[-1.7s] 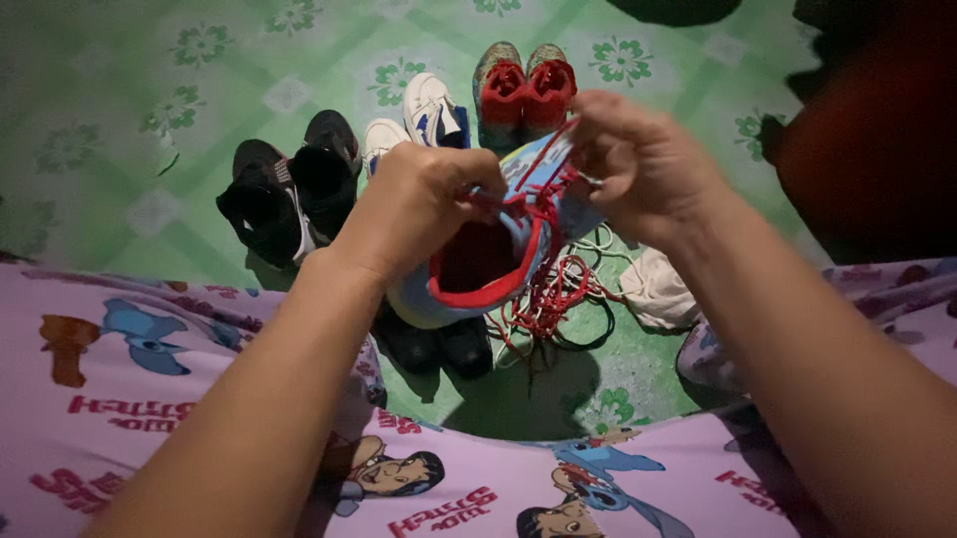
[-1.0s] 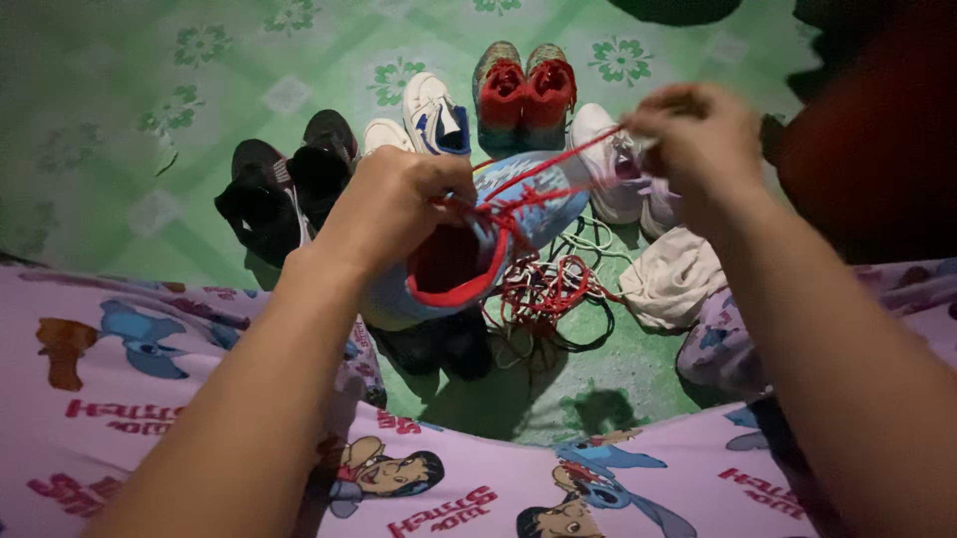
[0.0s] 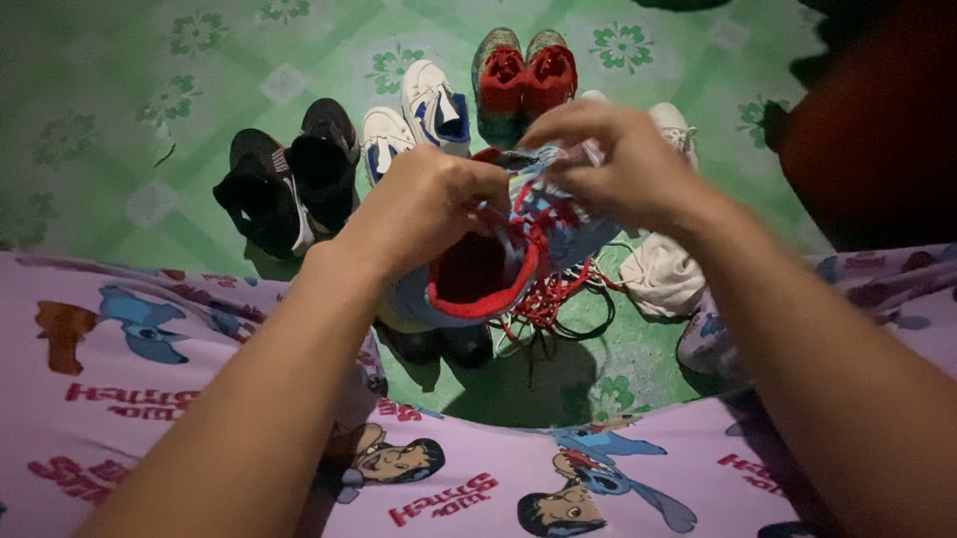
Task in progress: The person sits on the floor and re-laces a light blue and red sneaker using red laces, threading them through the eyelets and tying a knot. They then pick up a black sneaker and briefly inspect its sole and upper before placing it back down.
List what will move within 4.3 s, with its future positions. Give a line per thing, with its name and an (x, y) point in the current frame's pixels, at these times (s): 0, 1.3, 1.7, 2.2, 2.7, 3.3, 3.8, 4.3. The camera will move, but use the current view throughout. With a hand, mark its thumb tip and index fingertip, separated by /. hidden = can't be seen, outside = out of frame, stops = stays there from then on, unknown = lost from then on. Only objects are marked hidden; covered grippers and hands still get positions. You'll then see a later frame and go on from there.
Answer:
light blue and red sneaker: (496, 239) (483, 219) (485, 192) (489, 200) (516, 171) (508, 167) (511, 174) (478, 145)
red shoelace: (535, 214) (520, 188) (515, 148) (518, 152) (534, 147) (518, 145) (512, 153) (478, 130)
left hand: (486, 218)/(503, 203) (478, 199)/(486, 173) (461, 169)/(461, 144) (478, 191)/(472, 161) (500, 200)/(490, 152) (489, 166)/(489, 149) (492, 162)/(491, 151) (445, 114)/(440, 111)
right hand: (555, 181)/(534, 149) (543, 172)/(545, 153) (536, 181)/(541, 161) (535, 153)/(525, 165) (548, 144)/(541, 163) (521, 156)/(518, 174) (528, 156)/(530, 127) (512, 168)/(533, 217)

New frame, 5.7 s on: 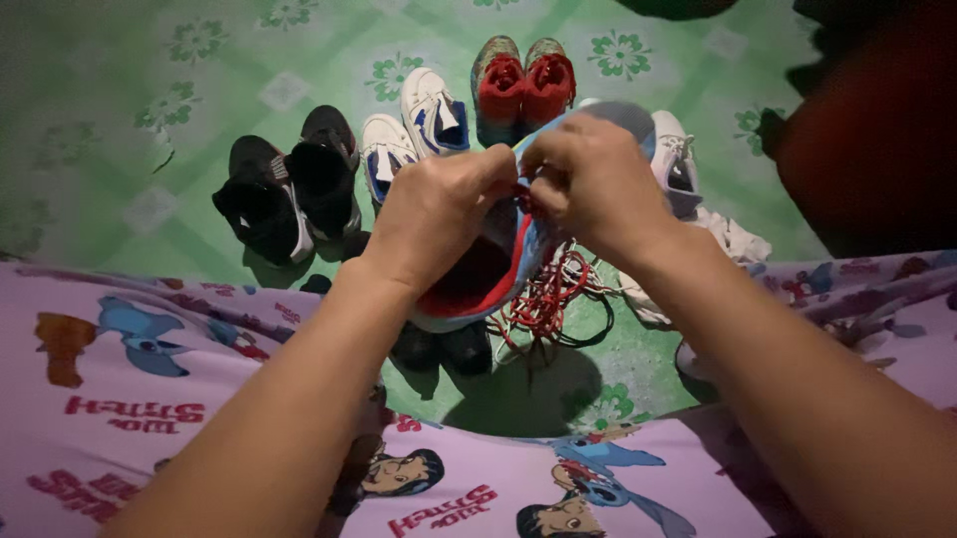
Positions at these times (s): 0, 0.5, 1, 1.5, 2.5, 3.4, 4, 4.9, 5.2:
light blue and red sneaker: (511, 221) (505, 213) (510, 207) (495, 234) (501, 260) (502, 265) (505, 263) (490, 188) (496, 211)
red shoelace: (525, 191) (535, 180) (536, 164) (517, 209) (519, 250) (521, 242) (531, 237) (508, 146) (520, 163)
left hand: (504, 184)/(502, 174) (487, 173)/(497, 166) (473, 176)/(494, 165) (472, 181)/(484, 179) (485, 219)/(495, 219) (476, 232)/(482, 226) (484, 227)/(492, 211) (464, 157)/(458, 144) (490, 181)/(487, 171)
right hand: (540, 181)/(533, 161) (565, 139)/(558, 121) (617, 52)/(607, 90) (522, 179)/(521, 142) (545, 209)/(520, 196) (610, 155)/(614, 149) (555, 153)/(563, 146) (511, 167)/(513, 163) (517, 188)/(527, 186)

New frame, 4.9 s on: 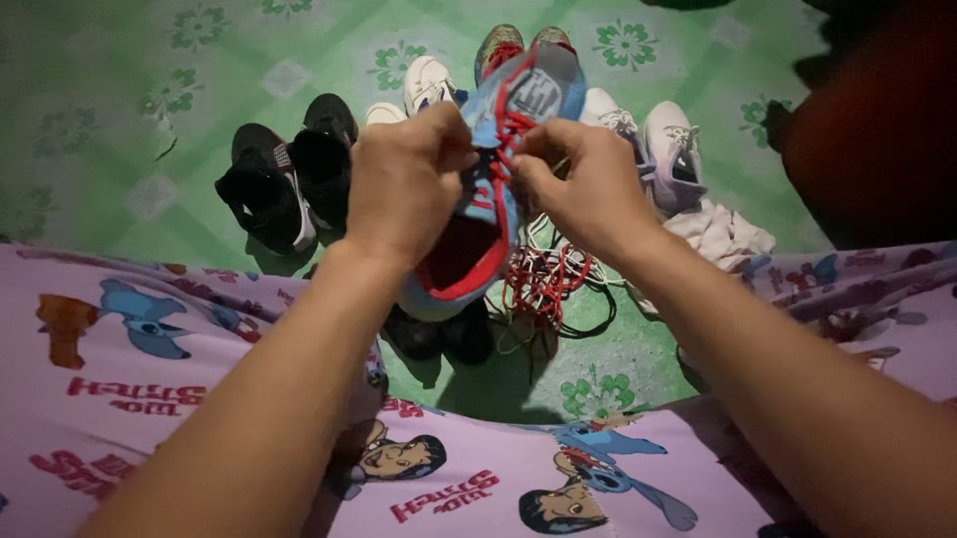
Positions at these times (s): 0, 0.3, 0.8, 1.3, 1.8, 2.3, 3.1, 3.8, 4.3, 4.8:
light blue and red sneaker: (493, 182) (499, 206) (507, 187) (483, 194) (466, 188) (460, 185) (453, 180) (473, 188) (476, 196) (474, 205)
red shoelace: (511, 140) (524, 158) (528, 145) (501, 171) (490, 152) (488, 151) (475, 145) (481, 148) (492, 155) (495, 161)
left hand: (467, 151)/(461, 138) (493, 176)/(490, 165) (489, 185)/(478, 159) (439, 163)/(453, 160) (416, 150)/(434, 136) (417, 143)/(432, 131) (410, 135)/(426, 119) (432, 153)/(448, 130) (439, 160)/(457, 143) (444, 170)/(460, 157)
right hand: (515, 161)/(516, 157) (520, 183)/(530, 181) (523, 163)/(520, 183) (529, 217)/(545, 214) (604, 147)/(610, 141) (625, 160)/(632, 150) (609, 188)/(639, 153) (506, 197)/(518, 180) (512, 196)/(522, 181) (527, 203)/(503, 189)

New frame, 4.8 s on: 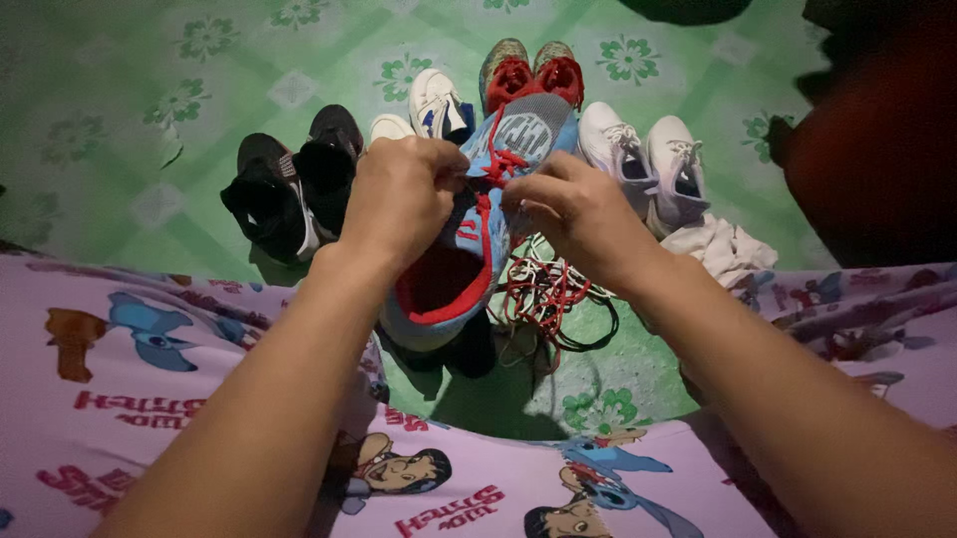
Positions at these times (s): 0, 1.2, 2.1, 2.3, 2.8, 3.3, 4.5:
light blue and red sneaker: (478, 212) (501, 216) (459, 173) (484, 197) (497, 236) (486, 248) (486, 236)
red shoelace: (499, 169) (516, 179) (471, 140) (503, 164) (518, 210) (522, 214) (516, 204)
left hand: (449, 178)/(465, 164) (492, 171)/(498, 164) (405, 137)/(426, 123) (458, 156)/(469, 152) (497, 185)/(504, 181) (492, 189)/(498, 187) (478, 176)/(497, 177)
right hand: (532, 210)/(508, 197) (522, 182)/(537, 159) (560, 221)/(570, 187) (527, 158)/(525, 140) (524, 195)/(534, 182) (537, 193)/(536, 177) (526, 187)/(528, 157)

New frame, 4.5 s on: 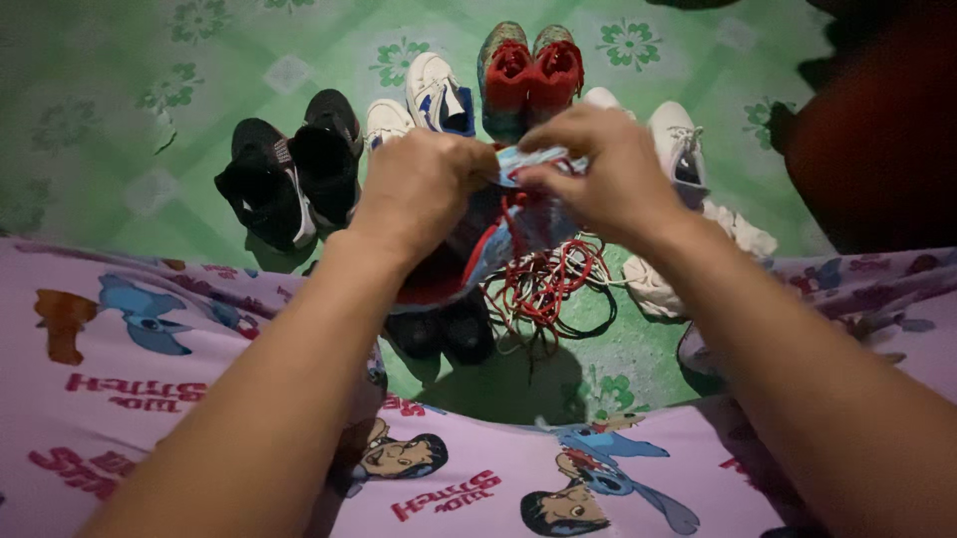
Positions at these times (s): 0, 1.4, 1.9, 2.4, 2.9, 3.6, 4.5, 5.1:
light blue and red sneaker: (486, 227) (473, 219) (475, 192) (500, 198) (505, 197) (483, 191) (499, 210) (453, 178)
red shoelace: (516, 194) (518, 177) (507, 144) (538, 149) (520, 145) (491, 150) (520, 159) (486, 141)
left hand: (478, 166)/(498, 167) (459, 165)/(465, 159) (443, 153)/(453, 138) (473, 161)/(485, 153) (470, 175)/(474, 146) (448, 154)/(448, 154) (473, 172)/(482, 158) (406, 137)/(420, 118)
right hand: (527, 178)/(529, 146) (670, 92)/(671, 95) (531, 177)/(542, 140) (511, 183)/(597, 84) (551, 183)/(549, 117) (512, 196)/(526, 196) (528, 167)/(544, 189) (638, 141)/(646, 133)

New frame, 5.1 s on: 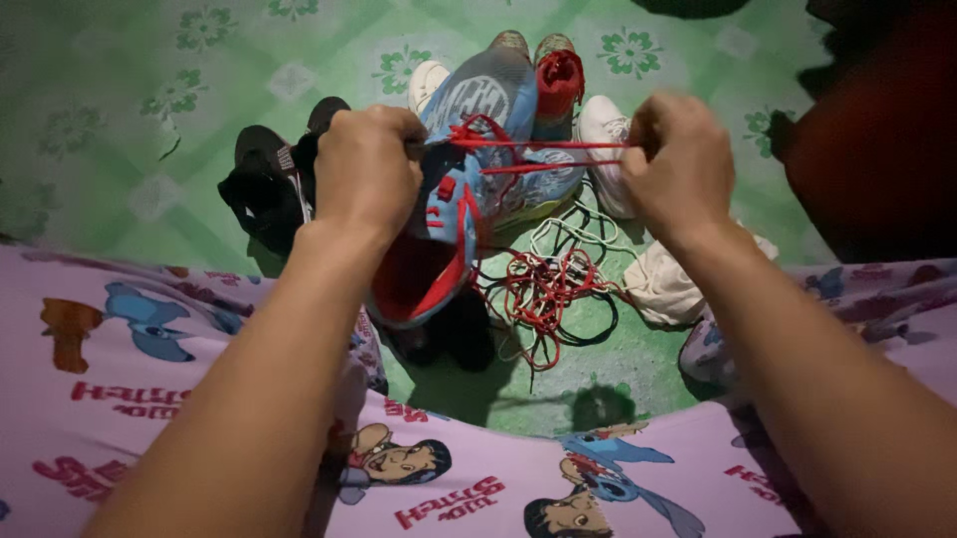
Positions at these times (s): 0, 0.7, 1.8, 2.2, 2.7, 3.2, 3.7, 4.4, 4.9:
light blue and red sneaker: (453, 187) (479, 196) (478, 196) (451, 190) (485, 204) (483, 196) (494, 230) (495, 248) (472, 220)
red shoelace: (486, 149) (491, 149) (493, 155) (481, 152) (508, 160) (498, 164) (518, 209) (532, 205) (505, 185)
left hand: (407, 146)/(420, 128) (446, 154)/(449, 138) (448, 150)/(453, 134) (415, 150)/(424, 132) (458, 161)/(470, 146) (451, 161)/(464, 151) (484, 184)/(500, 176) (494, 202)/(510, 199) (446, 180)/(462, 171)
right hand: (636, 149)/(644, 141) (522, 190)/(507, 160) (513, 192)/(522, 172) (612, 172)/(624, 166) (536, 168)/(538, 118) (514, 173)/(519, 162) (538, 178)/(541, 170) (550, 155)/(547, 176) (681, 49)/(684, 84)

